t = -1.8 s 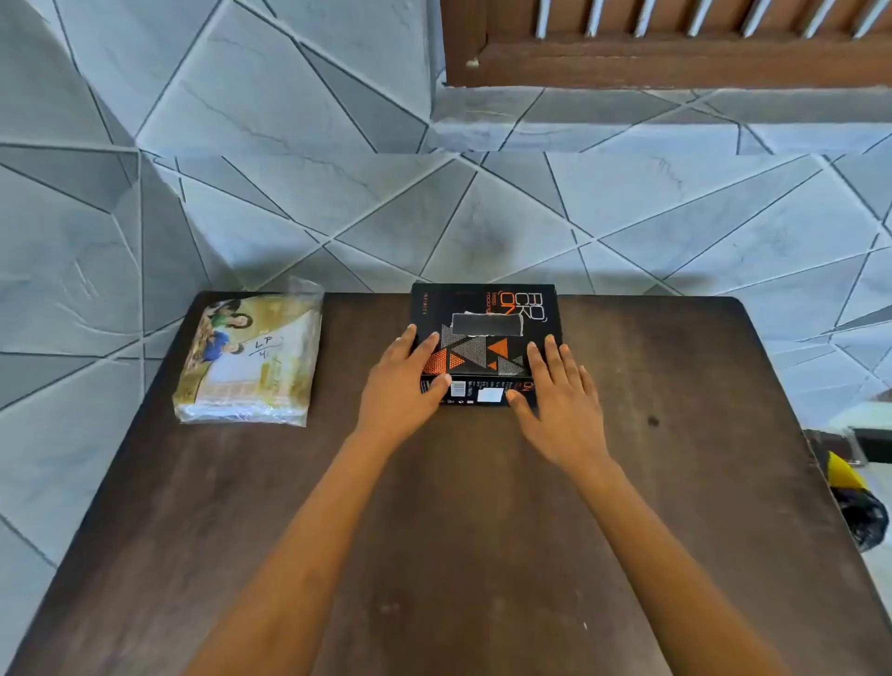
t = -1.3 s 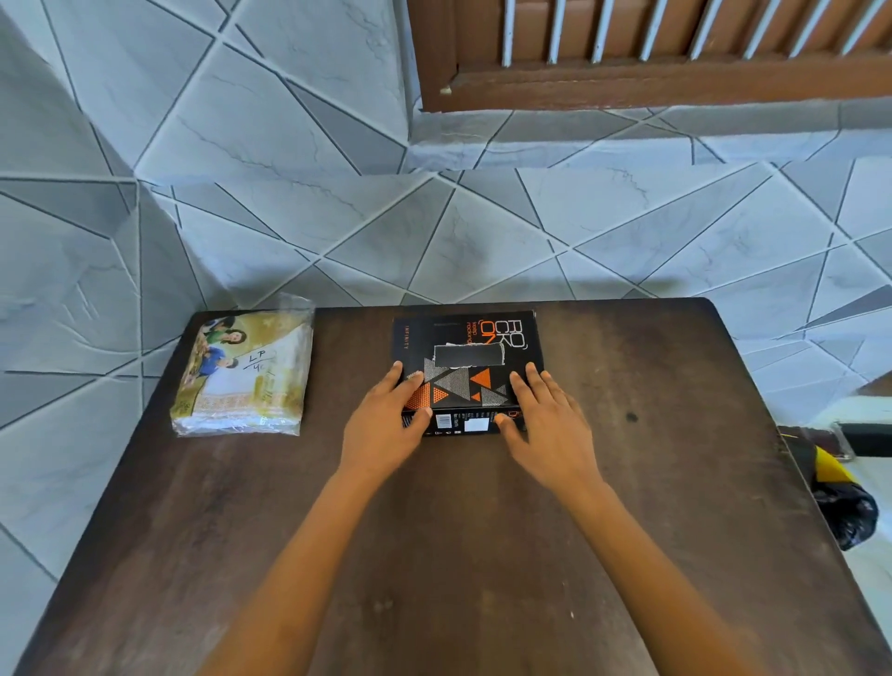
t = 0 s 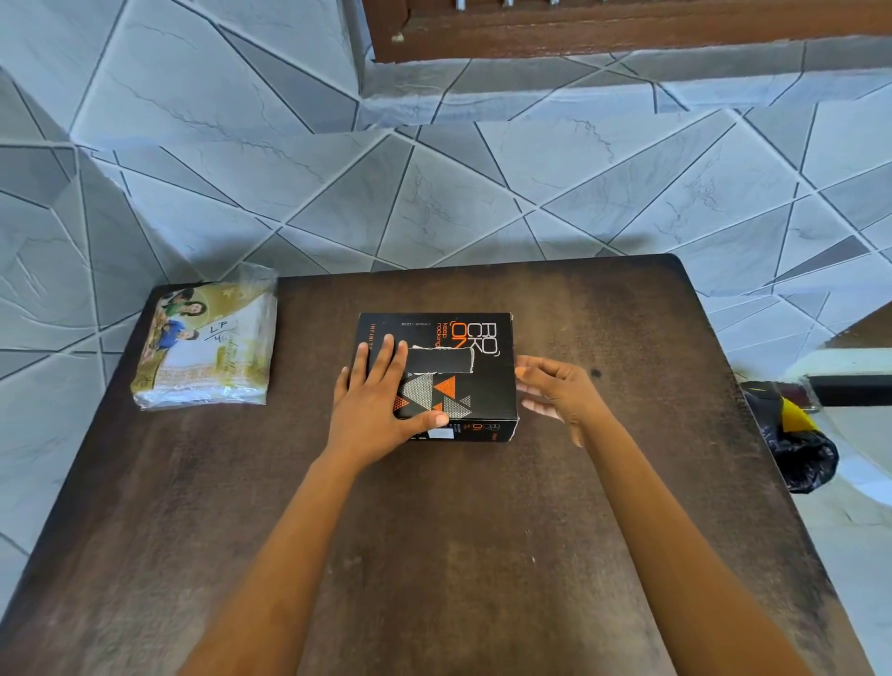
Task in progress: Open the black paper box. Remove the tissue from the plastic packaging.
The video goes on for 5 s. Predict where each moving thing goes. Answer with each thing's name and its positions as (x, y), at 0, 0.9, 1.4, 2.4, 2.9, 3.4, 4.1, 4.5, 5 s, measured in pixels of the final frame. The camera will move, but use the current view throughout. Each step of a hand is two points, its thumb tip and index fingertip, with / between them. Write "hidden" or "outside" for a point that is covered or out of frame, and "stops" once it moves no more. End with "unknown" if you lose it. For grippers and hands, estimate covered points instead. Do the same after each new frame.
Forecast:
black paper box: (439, 374) (436, 373) (437, 373) (436, 371) (437, 362) (440, 328) stops
yellow and clear plastic packaging: (208, 343) (208, 343) (208, 343) (208, 343) (208, 343) (208, 343) (208, 343) (198, 343) (243, 449)
stack of white tissues with orange border: (208, 348) (208, 348) (208, 348) (208, 348) (208, 348) (208, 348) (208, 348) (199, 348) (246, 455)
left hand: (451, 417)/(402, 337) (449, 412)/(402, 336) (449, 413)/(403, 336) (448, 414)/(401, 335) (448, 399)/(401, 326) (449, 352)/(401, 291) (144, 397)/(139, 384) (143, 371)/(139, 358) (190, 516)/(178, 483)
right hand: (517, 370)/(511, 364) (514, 371)/(509, 359) (507, 365)/(517, 319) (545, 367)/(533, 328) (567, 391)/(575, 354) (560, 350)/(573, 315) (259, 383)/(267, 346) (224, 377)/(255, 343) (282, 507)/(311, 449)

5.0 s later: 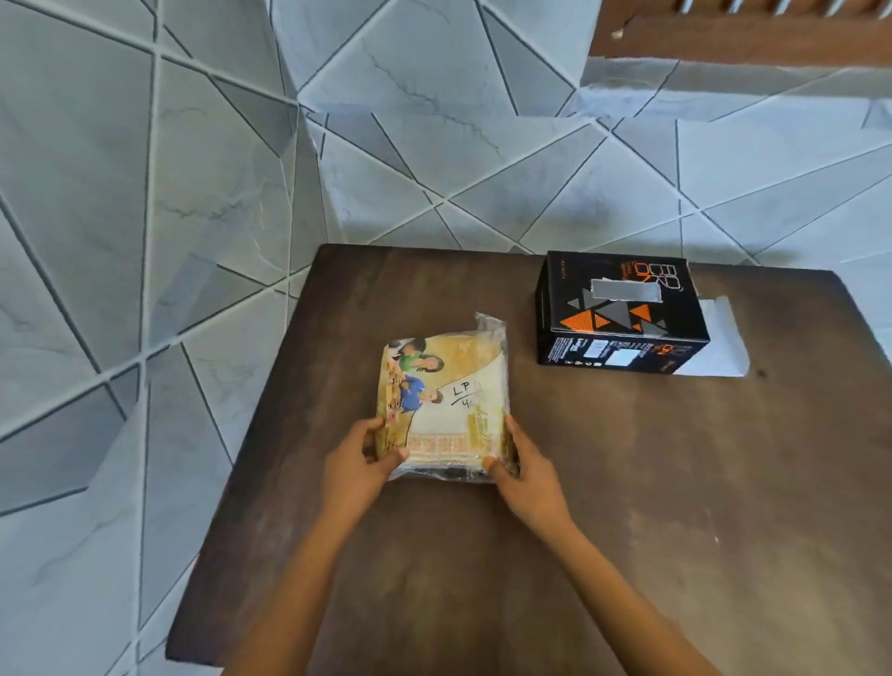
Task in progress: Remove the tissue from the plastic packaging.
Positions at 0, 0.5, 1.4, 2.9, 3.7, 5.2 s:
yellow and clear plastic packaging: (445, 401) (614, 523) (618, 522) (614, 519) (617, 519) (634, 520)
stack of white tissues with orange border: (445, 407) (612, 526) (617, 526) (612, 526) (616, 526) (617, 518)
left hand: (407, 453)/(386, 423) (578, 586)/(542, 538) (645, 583)/(637, 520) (640, 558)/(632, 501) (630, 553)/(624, 512) (644, 530)/(630, 474)
right hand: (487, 459)/(507, 410) (656, 637)/(702, 538) (691, 587)/(688, 568) (667, 558)/(665, 536) (646, 529)/(642, 511) (774, 531)/(778, 508)

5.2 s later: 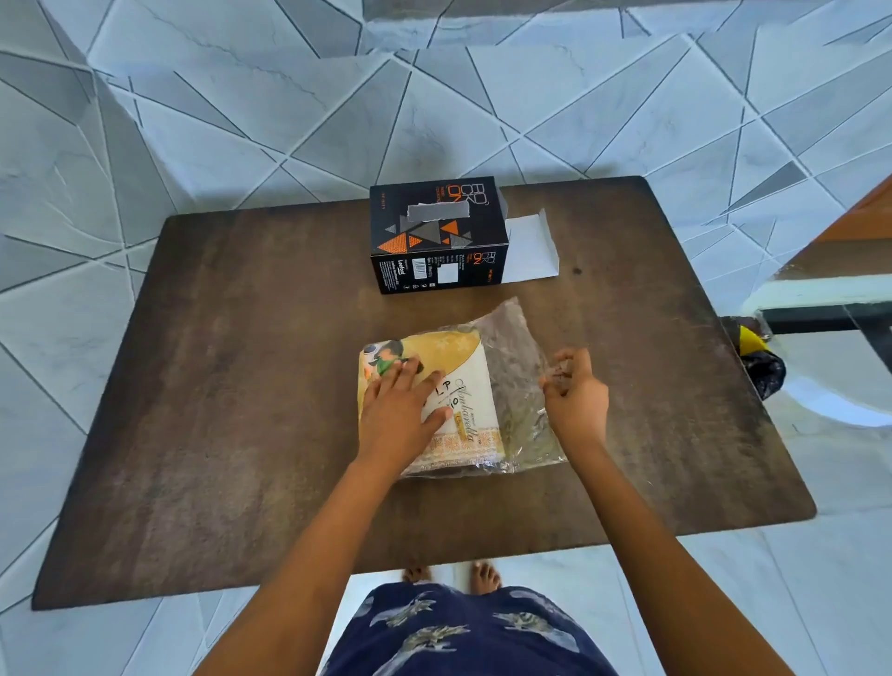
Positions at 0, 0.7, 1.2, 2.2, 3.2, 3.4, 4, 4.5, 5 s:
yellow and clear plastic packaging: (449, 399) (453, 397) (453, 396) (431, 390) (429, 391) (432, 385) (440, 388) (438, 385) (452, 383)
stack of white tissues with orange border: (435, 400) (438, 399) (438, 397) (419, 390) (415, 390) (419, 387) (422, 389) (423, 386) (443, 383)
left hand: (447, 401)/(439, 361) (442, 405)/(434, 363) (442, 405)/(436, 362) (526, 429)/(510, 417) (488, 411)/(488, 403) (478, 400)/(473, 396) (516, 377)/(501, 372) (507, 380)/(508, 388) (485, 340)/(500, 335)
right hand: (553, 382)/(554, 363) (566, 380)/(574, 368) (558, 385)/(556, 378) (547, 417)/(530, 405) (521, 428)/(511, 427) (537, 416)/(530, 422) (540, 398)/(532, 386) (535, 396)/(556, 386) (533, 404)/(548, 377)

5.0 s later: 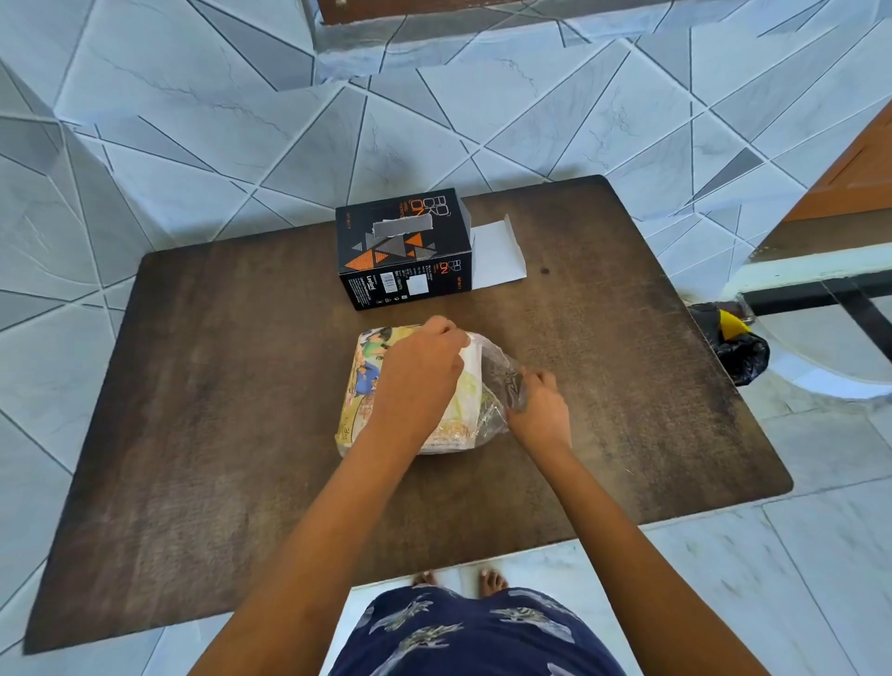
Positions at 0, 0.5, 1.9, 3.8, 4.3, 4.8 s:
yellow and clear plastic packaging: (421, 390) (426, 395) (371, 404) (219, 399) stops
stack of white tissues with orange border: (414, 392) (422, 398) (433, 395) (437, 373) (449, 364) (482, 357)
left hand: (445, 345)/(460, 339) (356, 379)/(349, 364) (326, 384)/(330, 399) (363, 341)/(417, 358) (363, 335)/(421, 357) (454, 363)/(443, 343)
right hand: (507, 405)/(520, 377) (473, 392)/(491, 409) (466, 385)/(463, 375) (470, 368)/(452, 368) (481, 360)/(464, 359) (509, 346)/(507, 342)

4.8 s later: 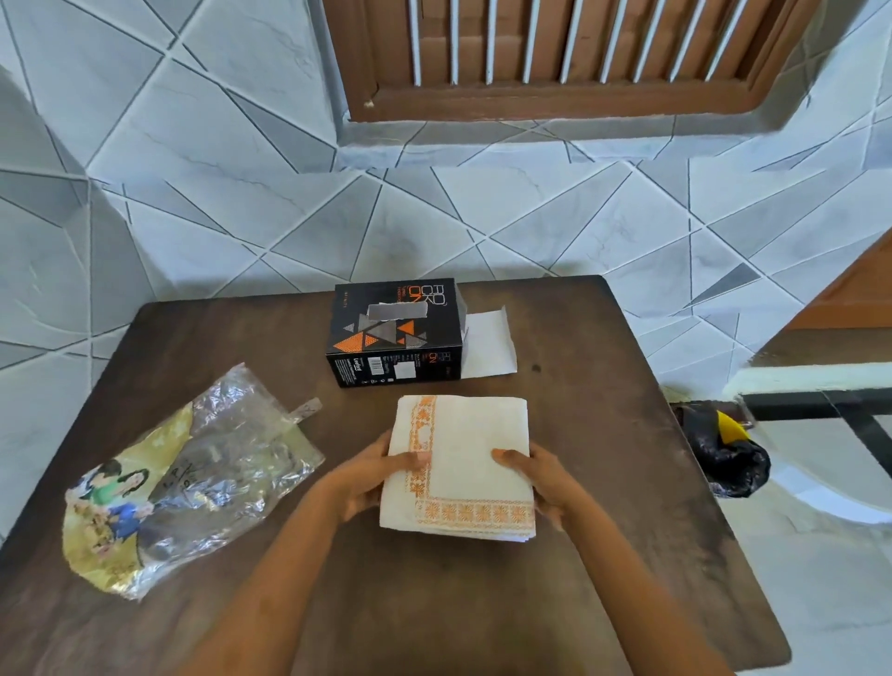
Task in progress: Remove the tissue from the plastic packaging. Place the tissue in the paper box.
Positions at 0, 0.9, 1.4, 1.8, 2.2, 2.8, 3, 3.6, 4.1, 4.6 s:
black paper box: (396, 330) (396, 330) (396, 333) (382, 354) (392, 345) (478, 341) (498, 372) (507, 395) (511, 402) (513, 411)
stack of white tissues with orange border: (460, 466) (422, 501) (385, 509) (383, 519) stops
left hand: (431, 466)/(424, 438) (400, 475)/(401, 450) (361, 475)/(369, 451) (398, 423)/(361, 390) (435, 391)/(359, 362) (418, 312)/(413, 300) (426, 307)/(427, 318) (445, 329)/(440, 334) (444, 353)/(444, 343) (465, 381)/(459, 353)
right hand: (491, 453)/(490, 444) (468, 377)/(487, 337) (452, 378)/(473, 394) (412, 411)/(422, 426) (434, 375)/(463, 328) (552, 293)/(540, 296) (577, 302)/(574, 318) (589, 354)/(577, 343) (582, 356)/(565, 338) (533, 447)/(592, 341)

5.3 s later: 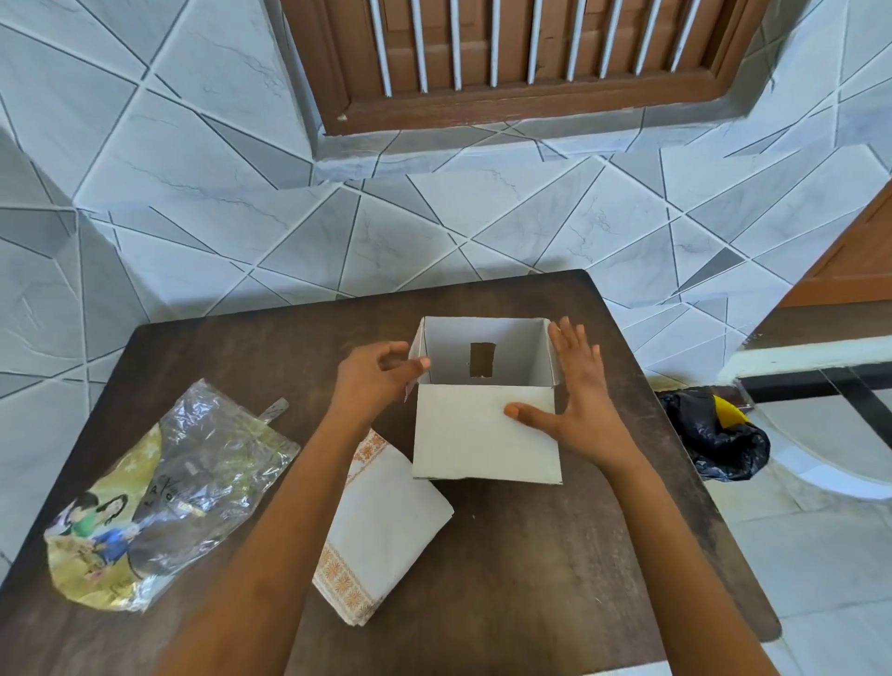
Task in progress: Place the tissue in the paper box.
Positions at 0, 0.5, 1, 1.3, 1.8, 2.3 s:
stack of white tissues with orange border: (376, 525) (376, 525) (364, 516) (366, 517) (329, 509) (276, 387)
left hand: (425, 351)/(406, 336) (305, 383)/(308, 380) (316, 534)/(295, 546) (327, 534)/(320, 543) (285, 506)/(273, 501) (210, 377)/(197, 341)
right hand: (508, 401)/(552, 317) (328, 451)/(322, 412) (370, 498)/(413, 460) (375, 498)/(402, 485) (339, 491)/(366, 474) (345, 345)/(392, 296)

